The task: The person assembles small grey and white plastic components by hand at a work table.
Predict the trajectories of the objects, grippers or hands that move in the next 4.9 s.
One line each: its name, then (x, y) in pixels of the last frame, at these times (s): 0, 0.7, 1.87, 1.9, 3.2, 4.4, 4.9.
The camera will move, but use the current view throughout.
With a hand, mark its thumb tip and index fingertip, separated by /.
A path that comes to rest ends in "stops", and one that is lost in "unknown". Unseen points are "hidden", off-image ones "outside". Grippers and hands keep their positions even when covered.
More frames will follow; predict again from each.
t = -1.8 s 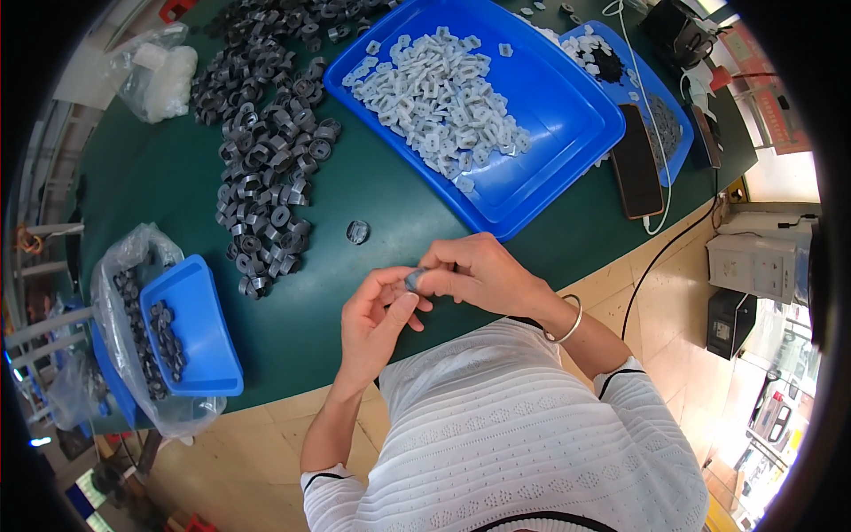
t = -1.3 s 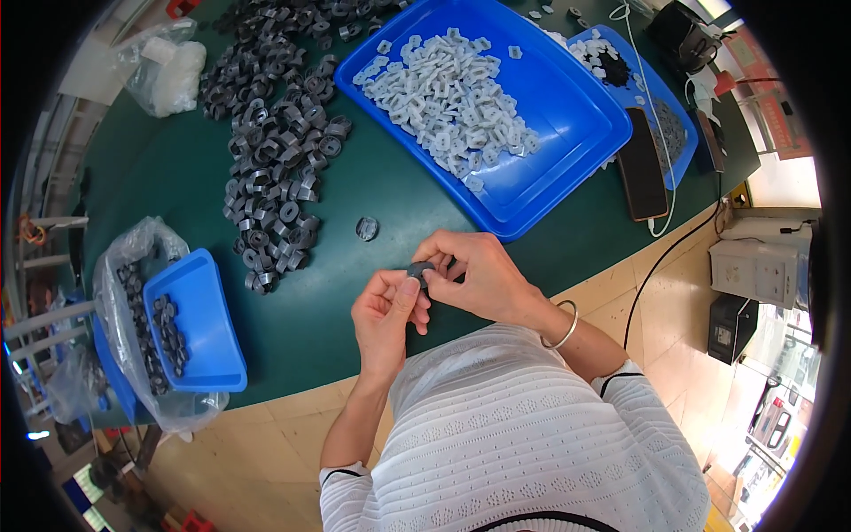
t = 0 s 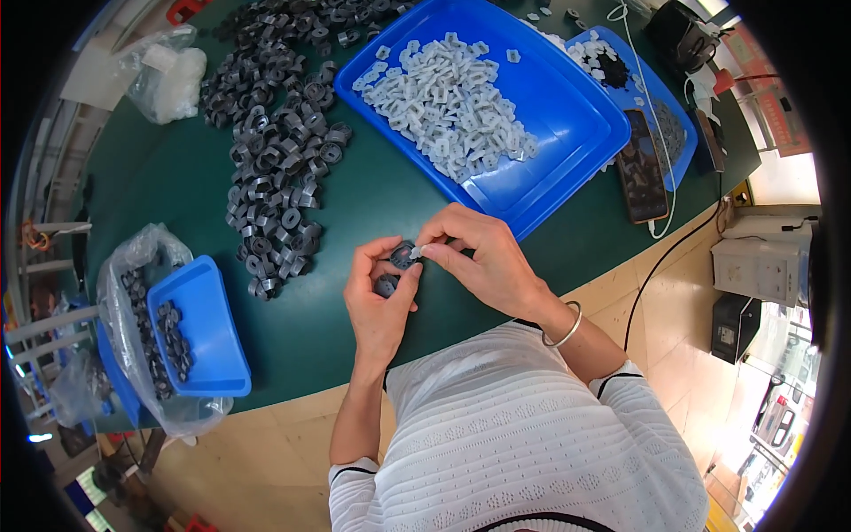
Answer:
dark grey plastic cap: (403, 254) (414, 259) (407, 264) (405, 263) (421, 291) (446, 320) hidden
left hand: (419, 270)/(400, 244) (412, 271)/(405, 244) (402, 280)/(390, 260) (400, 279)/(387, 259) (424, 292)/(422, 273) (424, 314)/(435, 321) (307, 304)/(320, 303)
right hand: (432, 251)/(426, 244) (433, 255)/(434, 249) (412, 269)/(412, 260) (412, 268)/(411, 259) (429, 305)/(412, 278) (450, 321)/(445, 307) (462, 148)/(444, 141)

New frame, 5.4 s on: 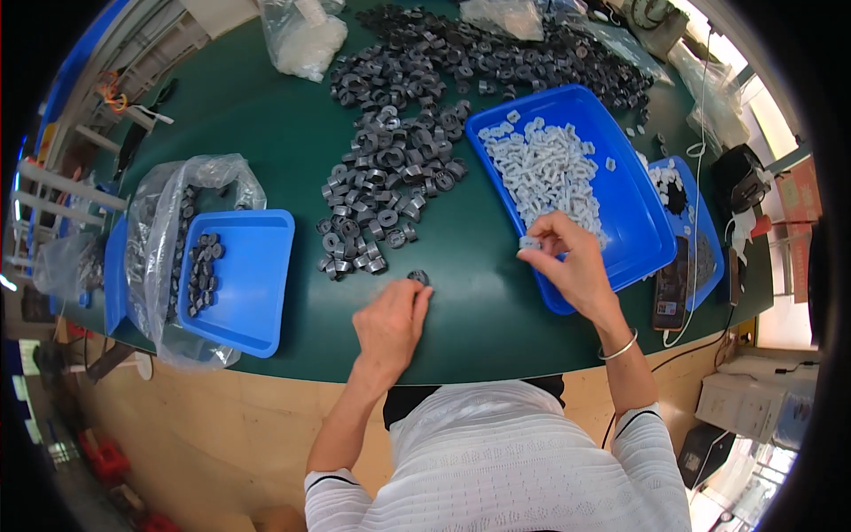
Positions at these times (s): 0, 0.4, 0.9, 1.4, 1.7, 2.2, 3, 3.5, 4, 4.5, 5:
dark grey plastic cap: hidden hidden (408, 312) (425, 298) (451, 321) (454, 324) (446, 310) (450, 324) (448, 316) (449, 324) (445, 342)
dark grey plastic cap: (418, 278) (435, 302) (431, 312) (449, 295) (461, 297) (460, 298) (466, 295) (463, 300) (473, 320) (472, 328) (464, 306)
small white plastic insert: (529, 243) (465, 301) (480, 301) (477, 303) (471, 301) (465, 300) (465, 298) (464, 297) hidden hidden hidden
left hand: (429, 294)/(416, 287) (428, 299)/(417, 285) (435, 316)/(428, 308) (450, 292)/(447, 282) (443, 295)/(453, 281) (448, 301)/(451, 284) (461, 308)/(458, 289) (445, 295)/(447, 284) (478, 324)/(467, 315) (469, 331)/(466, 320) (456, 303)/(462, 314)
right hand: (527, 256)/(536, 238) (466, 315)/(463, 298) (481, 305)/(478, 294) (481, 311)/(479, 301) (480, 303)/(480, 299) (475, 306)/(482, 306) (466, 299)/(460, 285) (468, 312)/(458, 284) (478, 338)/(472, 318) (478, 344)/(464, 322) (478, 307)/(474, 302)

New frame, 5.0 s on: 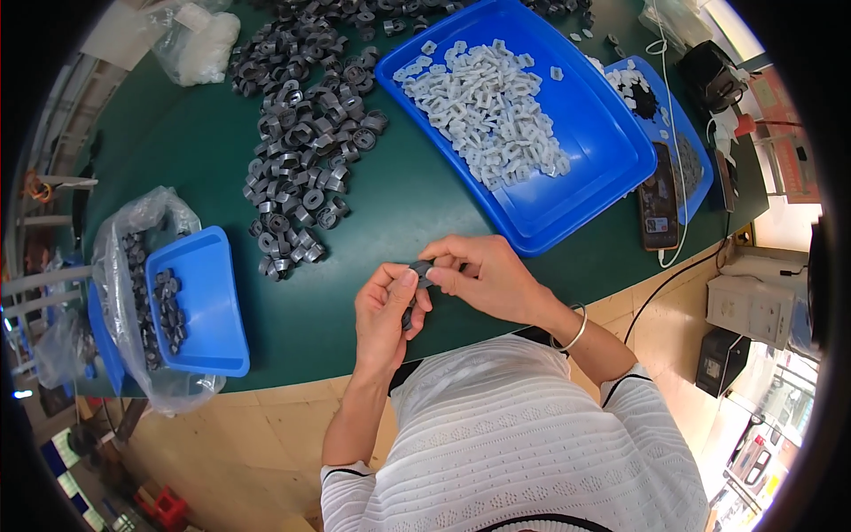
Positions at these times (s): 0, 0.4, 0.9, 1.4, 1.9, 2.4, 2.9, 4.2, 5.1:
dark grey plastic cap: (420, 271) (384, 282) (274, 298) (196, 311) stops
dark grey plastic cap: hidden hidden hidden (304, 272) (310, 280) (385, 298) (424, 268) (426, 256) (418, 265)
small white plastic insert: hidden hidden hidden (399, 279) (325, 280) (413, 268) (451, 260) (429, 260) (418, 265)
left hand: (409, 271)/(419, 281) (368, 283)/(370, 281) (211, 289)/(202, 276) (318, 275)/(302, 266) (315, 288)/(302, 272) (385, 299)/(383, 283) (416, 272)/(418, 254) (424, 271)/(413, 250) (405, 274)/(398, 254)
right hand: (433, 270)/(429, 264) (438, 271)/(428, 243) (566, 81)/(562, 70) (411, 281)/(401, 273) (353, 301)/(339, 301) (420, 276)/(406, 260) (456, 263)/(449, 249) (433, 267)/(442, 266) (428, 278)/(415, 253)

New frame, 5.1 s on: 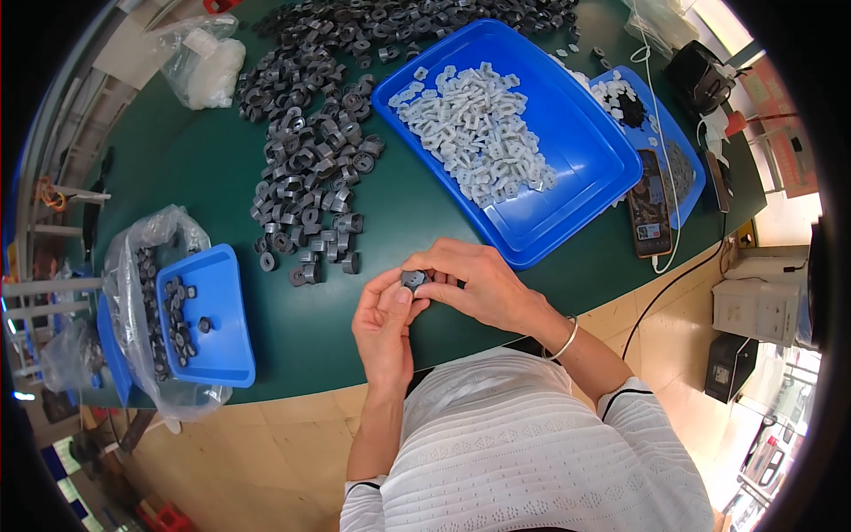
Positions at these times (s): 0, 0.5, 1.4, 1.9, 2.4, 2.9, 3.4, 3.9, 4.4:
dark grey plastic cap: (414, 279) (421, 292) (427, 293) (413, 286) (413, 289) (285, 317) (313, 302) hidden hidden
dark grey plastic cap: hidden hidden hidden hidden hidden (302, 274) (323, 281) (385, 313) (393, 307)
small white plastic insert: hidden hidden hidden hidden hidden hidden hidden (448, 234) (441, 274)
left hand: (402, 288)/(395, 270) (419, 293)/(417, 276) (416, 290)/(421, 278) (405, 290)/(412, 288) (408, 295)/(410, 296) (301, 293)/(291, 296) (333, 281)/(320, 281) (397, 317)/(369, 310) (402, 325)/(377, 295)
right hand: (423, 292)/(410, 268) (433, 306)/(411, 285) (430, 305)/(416, 283) (423, 284)/(419, 283) (416, 300)/(421, 287) (483, 201)/(477, 189) (488, 203)/(487, 198) (468, 236)/(464, 230) (462, 277)/(450, 264)

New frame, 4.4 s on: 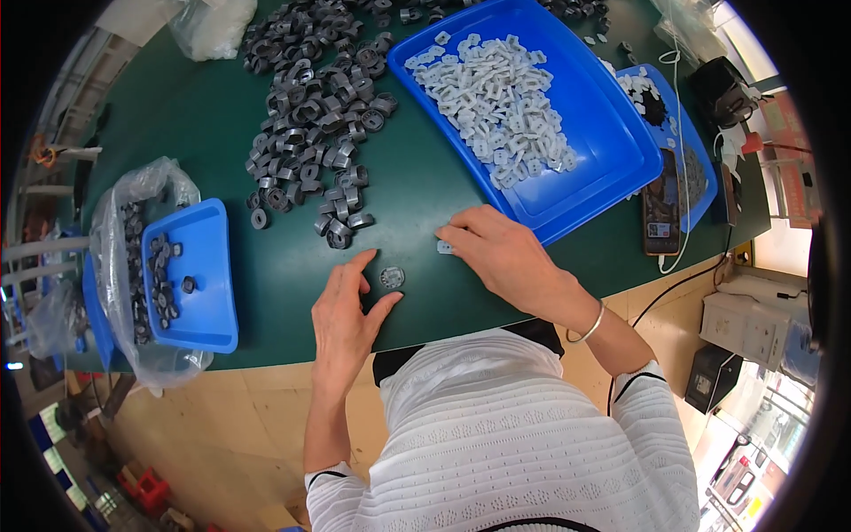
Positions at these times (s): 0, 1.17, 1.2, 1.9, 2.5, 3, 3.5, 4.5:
dark grey plastic cap: (391, 277) (421, 249) (421, 248) (425, 243) (418, 242) (435, 271) stops
small white plastic insert: (445, 246) (430, 249) (430, 248) (427, 246) hidden hidden hidden hidden
left hand: (399, 296)/(374, 262) (415, 263)/(408, 239) (416, 263)/(408, 239) (424, 261)/(412, 238) (414, 255)/(405, 237) (434, 275)/(429, 253) (438, 277)/(434, 261) (435, 272)/(436, 260)
right hand: (467, 251)/(457, 236) (444, 250)/(445, 243) (444, 251)/(444, 244) (433, 251)/(438, 243) (427, 253)/(421, 230) (447, 288)/(433, 263) (448, 292)/(440, 268) (447, 286)/(446, 272)

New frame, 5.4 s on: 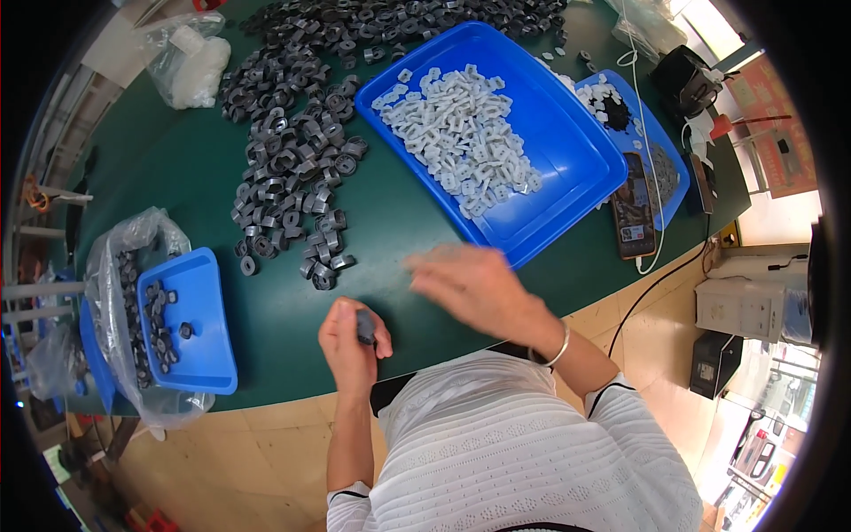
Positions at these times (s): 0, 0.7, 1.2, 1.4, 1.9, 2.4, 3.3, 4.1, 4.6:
dark grey plastic cap: (364, 326) (338, 329) (322, 331) (343, 323) (368, 317) hidden hidden (380, 306) (377, 312)
dark grey plastic cap: hidden (320, 284) (349, 316) (369, 321) (393, 313) (384, 306) (405, 288) stops
small white plastic insert: hidden (463, 225) (370, 282) (389, 276) (421, 274) (418, 269) (407, 291) (408, 286) hidden
left hand: (344, 302)/(364, 316) (327, 286)/(318, 275) (338, 313)/(330, 315) (360, 317)/(365, 300) (390, 316)/(390, 298) (376, 310)/(381, 295) (391, 292)/(394, 278) (394, 294)/(392, 277) (390, 297)/(387, 280)
right hand: (426, 281)/(419, 264) (470, 232)/(473, 219) (380, 285)/(387, 277) (394, 275)/(399, 271) (429, 276)/(419, 275) (439, 282)/(432, 278) (423, 291)/(426, 284) (412, 287)/(415, 277) (406, 290)/(399, 279)

